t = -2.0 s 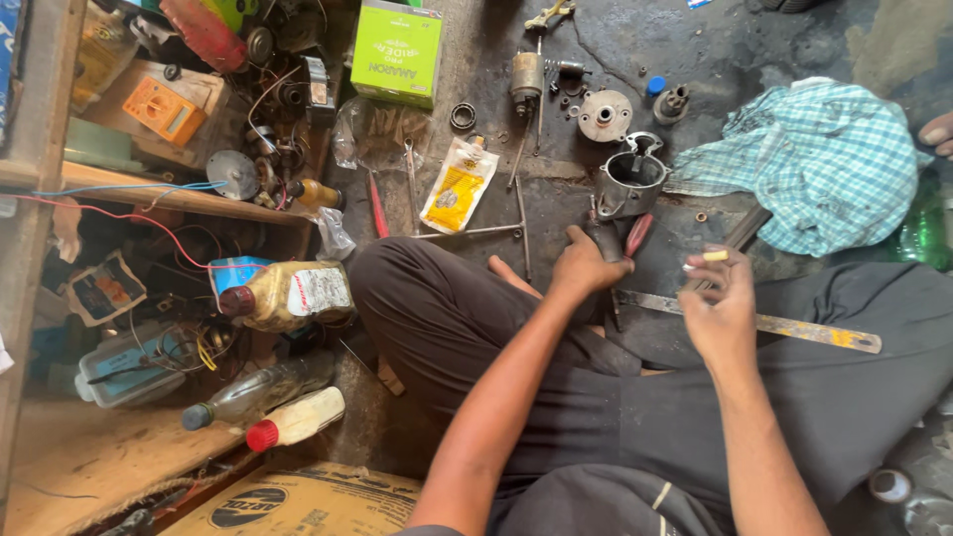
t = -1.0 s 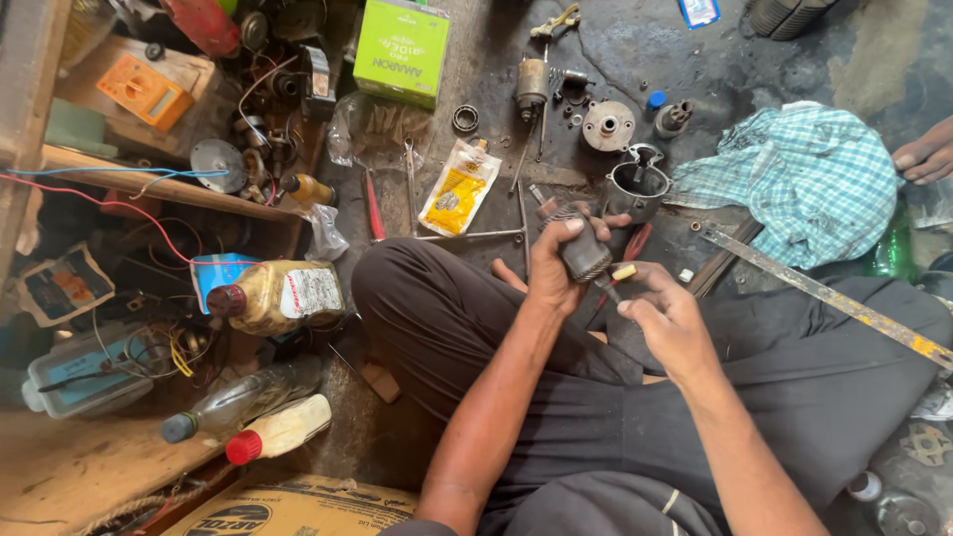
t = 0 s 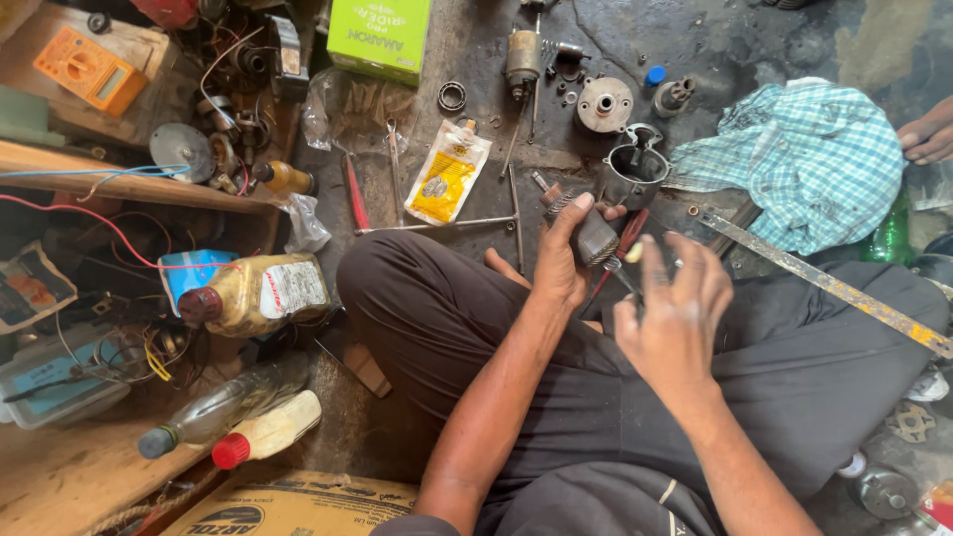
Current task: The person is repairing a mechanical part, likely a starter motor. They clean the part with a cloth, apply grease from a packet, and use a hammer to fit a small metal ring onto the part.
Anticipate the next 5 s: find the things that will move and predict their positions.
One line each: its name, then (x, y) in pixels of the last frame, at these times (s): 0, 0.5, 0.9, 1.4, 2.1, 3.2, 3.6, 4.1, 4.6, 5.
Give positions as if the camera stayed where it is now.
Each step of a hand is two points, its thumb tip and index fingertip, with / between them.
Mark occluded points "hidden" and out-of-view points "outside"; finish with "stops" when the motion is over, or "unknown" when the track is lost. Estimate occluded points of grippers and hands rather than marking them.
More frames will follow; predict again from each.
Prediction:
starter motor armature with shaft: (591, 235) (600, 232) (601, 229) (599, 229) (613, 231) (657, 267) stops
left hand: (581, 201)/(596, 205) (590, 203)/(598, 198) (592, 203)/(589, 192) (575, 203)/(594, 197) (623, 207)/(612, 185) (651, 222)/(656, 218) (652, 223)/(653, 214) (658, 223)/(656, 207) (652, 225)/(653, 212) (651, 228)/(653, 214)
right hand: (626, 303)/(646, 244) (633, 298)/(655, 260) (611, 317)/(631, 267) (611, 309)/(638, 262) (677, 327)/(696, 281) (637, 385)/(702, 326) (668, 379)/(727, 330) (661, 361)/(729, 319) (654, 361)/(717, 316) (686, 365)/(727, 322)

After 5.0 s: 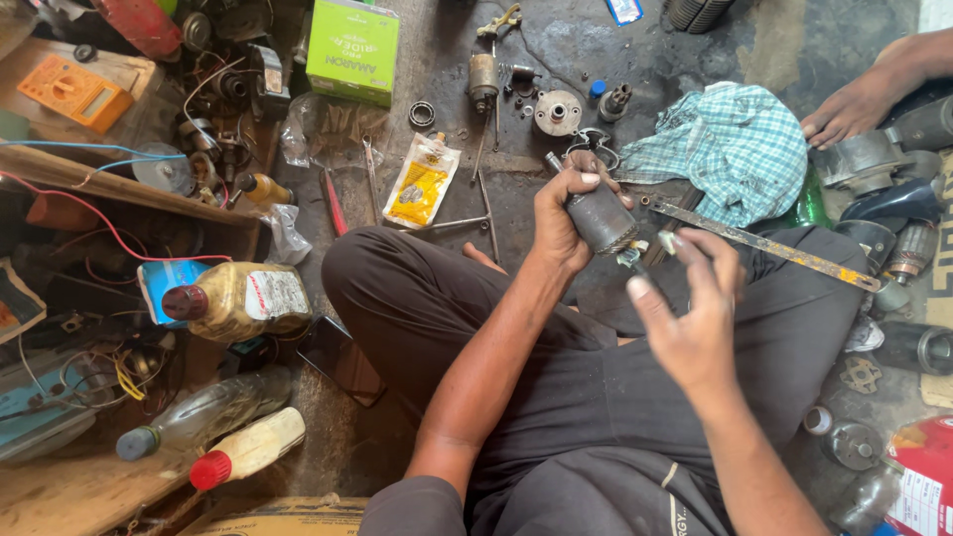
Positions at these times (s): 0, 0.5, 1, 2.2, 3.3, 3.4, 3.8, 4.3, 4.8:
starter motor armature with shaft: (602, 217) (611, 216) (614, 215) (608, 222) (608, 226) (607, 225) (605, 221) (577, 209) (577, 226)
left hand: (589, 181)/(589, 171) (605, 170)/(598, 151) (604, 177)/(586, 160) (593, 183)/(609, 160) (593, 186)/(615, 160) (591, 186)/(617, 160) (586, 185)/(606, 154) (553, 178)/(549, 151) (549, 203)/(588, 148)
right hand: (634, 288)/(662, 247) (593, 301)/(642, 248) (619, 298)/(648, 250) (686, 281)/(658, 257) (622, 304)/(631, 275) (628, 300)/(640, 269) (616, 307)/(641, 266) (623, 292)/(660, 248) (598, 319)/(636, 292)

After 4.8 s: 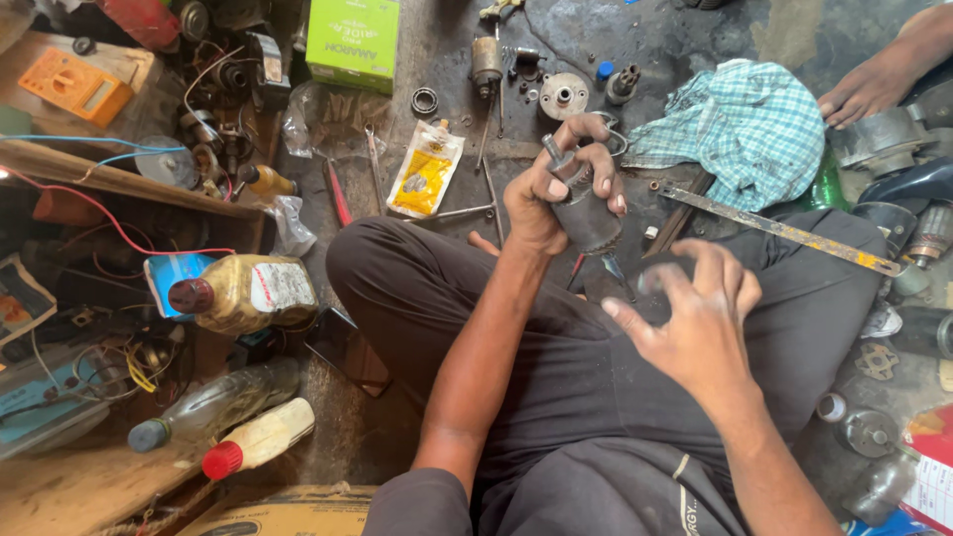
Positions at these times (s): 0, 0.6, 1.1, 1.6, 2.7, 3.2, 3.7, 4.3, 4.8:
starter motor armature with shaft: (587, 216) (611, 199) (622, 220) (619, 218) (629, 225) (628, 229) (632, 228) (619, 221) (622, 216)
left hand: (558, 192)/(598, 134) (606, 154)/(586, 146) (641, 180)/(627, 174) (640, 179)/(626, 168) (652, 189)/(603, 148) (653, 195)/(602, 147) (651, 194)/(600, 146) (637, 181)/(621, 149) (632, 172)/(619, 149)
right hand: (608, 311)/(647, 283) (769, 282)/(709, 266) (684, 322)/(626, 254) (695, 346)/(627, 288) (633, 326)/(628, 265) (625, 328)/(625, 271) (616, 322)/(629, 268) (677, 327)/(649, 270) (658, 320)/(636, 264)

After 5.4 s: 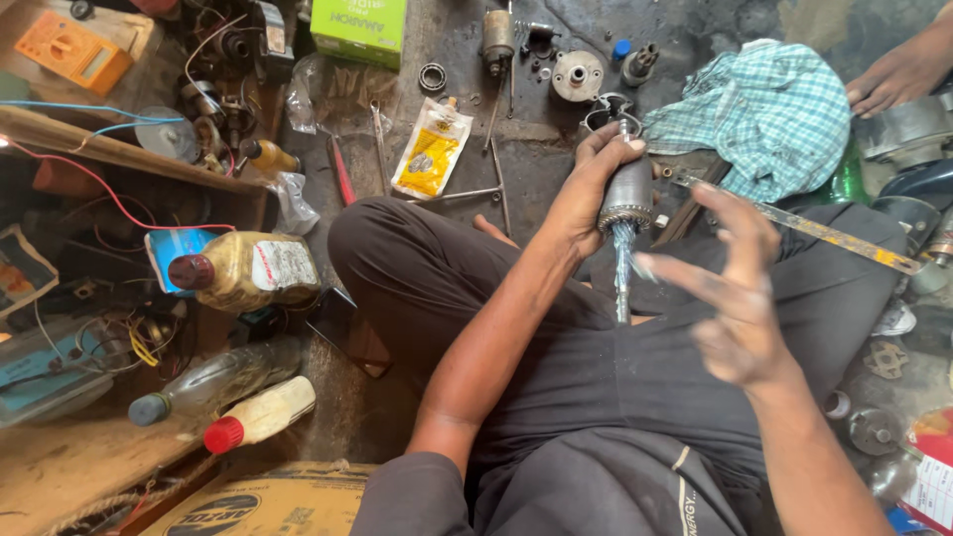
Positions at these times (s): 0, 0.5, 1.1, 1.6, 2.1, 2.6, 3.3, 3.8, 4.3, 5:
starter motor armature with shaft: (627, 194) (615, 186) (610, 182) (616, 196) (632, 191) (633, 200) (627, 196) (633, 185) (641, 211) (643, 213)
left hand: (640, 142)/(629, 120) (617, 129)/(635, 135) (609, 131)/(622, 136) (625, 142)/(631, 140) (623, 150)/(626, 143) (660, 167)/(670, 173) (652, 152)/(654, 162) (628, 154)/(639, 156) (662, 176)/(663, 173) (662, 177)/(665, 172)
right hand: (692, 332)/(637, 273) (643, 355)/(611, 276) (634, 360)/(612, 281) (642, 326)/(623, 249) (637, 333)/(627, 282) (700, 324)/(665, 261) (642, 367)/(615, 292) (754, 339)/(715, 255) (664, 348)/(646, 265) (649, 361)/(644, 300)

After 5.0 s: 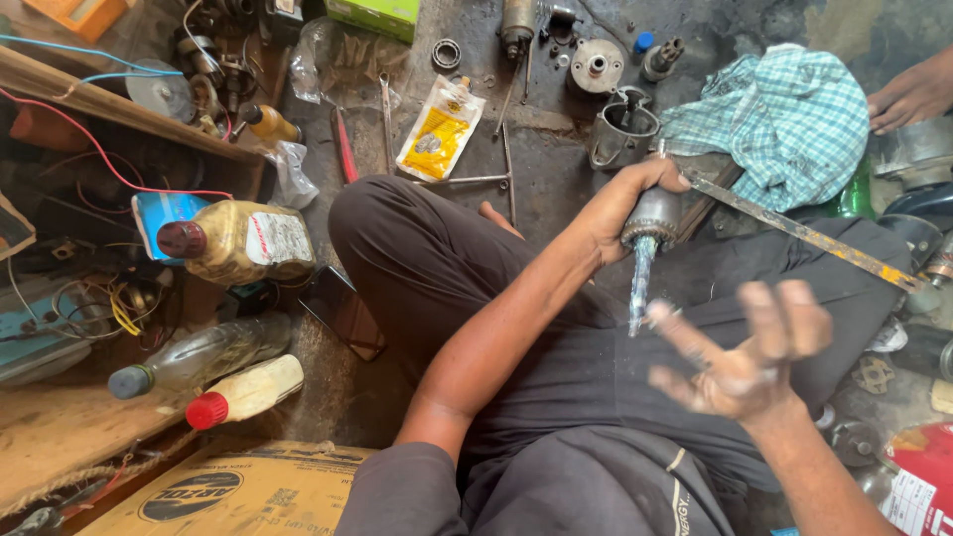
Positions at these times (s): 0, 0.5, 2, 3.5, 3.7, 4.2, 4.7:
starter motor armature with shaft: (654, 214) (653, 208) (595, 174) (557, 137) (556, 140) (549, 127) (553, 130)
teal checkered cloth: (783, 127) (783, 127) (783, 127) (888, 160) (841, 139) stops
open metal starter housing: (624, 132) (624, 132) (624, 132) (624, 132) (624, 132) (623, 125) (617, 160)
left hand: (678, 179)/(681, 174) (669, 166)/(673, 169) (582, 130)/(578, 131) (536, 119)/(545, 132) (536, 124)/(545, 138) (531, 121)/(548, 135) (536, 119)/(552, 129)
right hand: (649, 368)/(651, 306) (695, 338)/(688, 307) (783, 175)/(860, 136) (746, 74)/(788, 44) (600, 41)/(598, 13) (598, 131)/(640, 55) (657, 61)/outside

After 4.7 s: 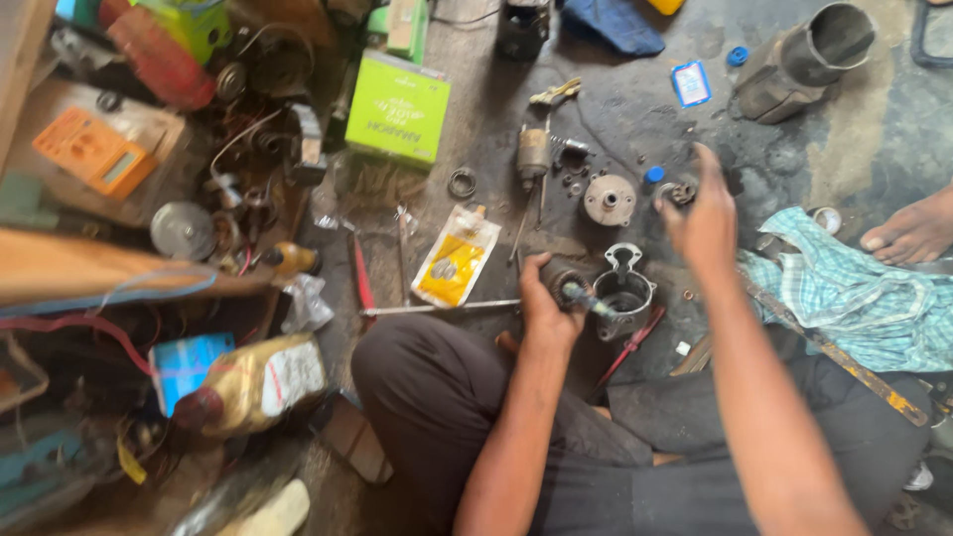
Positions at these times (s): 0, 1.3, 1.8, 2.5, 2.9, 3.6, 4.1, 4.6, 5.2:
starter motor armature with shaft: (566, 284) (600, 305) (574, 350) (576, 360) stops
teal checkered cloth: (852, 298) (852, 298) (852, 298) (858, 289) (801, 369) (796, 362) (745, 351) (710, 355) (724, 341)
metal pinion drive gear: (676, 195) (641, 336) (620, 355) (622, 371) (622, 371) (622, 371) (622, 371) hidden hidden
small blue and white packet: (689, 83) (689, 83) (689, 83) (689, 83) (689, 83) (689, 83) (689, 83) (661, 113) (652, 320)
left hand: (546, 251)/(562, 258) (583, 266)/(593, 270) (551, 315)/(545, 326) (602, 353)/(591, 343) (753, 341)/(792, 350) (730, 308)/(766, 323) (761, 399)/(721, 331) (683, 396)/(658, 343) (649, 334)/(658, 326)
right hand: (664, 204)/(705, 150) (631, 352)/(661, 321) (617, 363)/(660, 318) (844, 319)/(859, 311) (795, 464)/(822, 411) (744, 531)/(723, 499) (707, 119)/(718, 102) (663, 130)/(676, 130) (675, 339)/(687, 323)

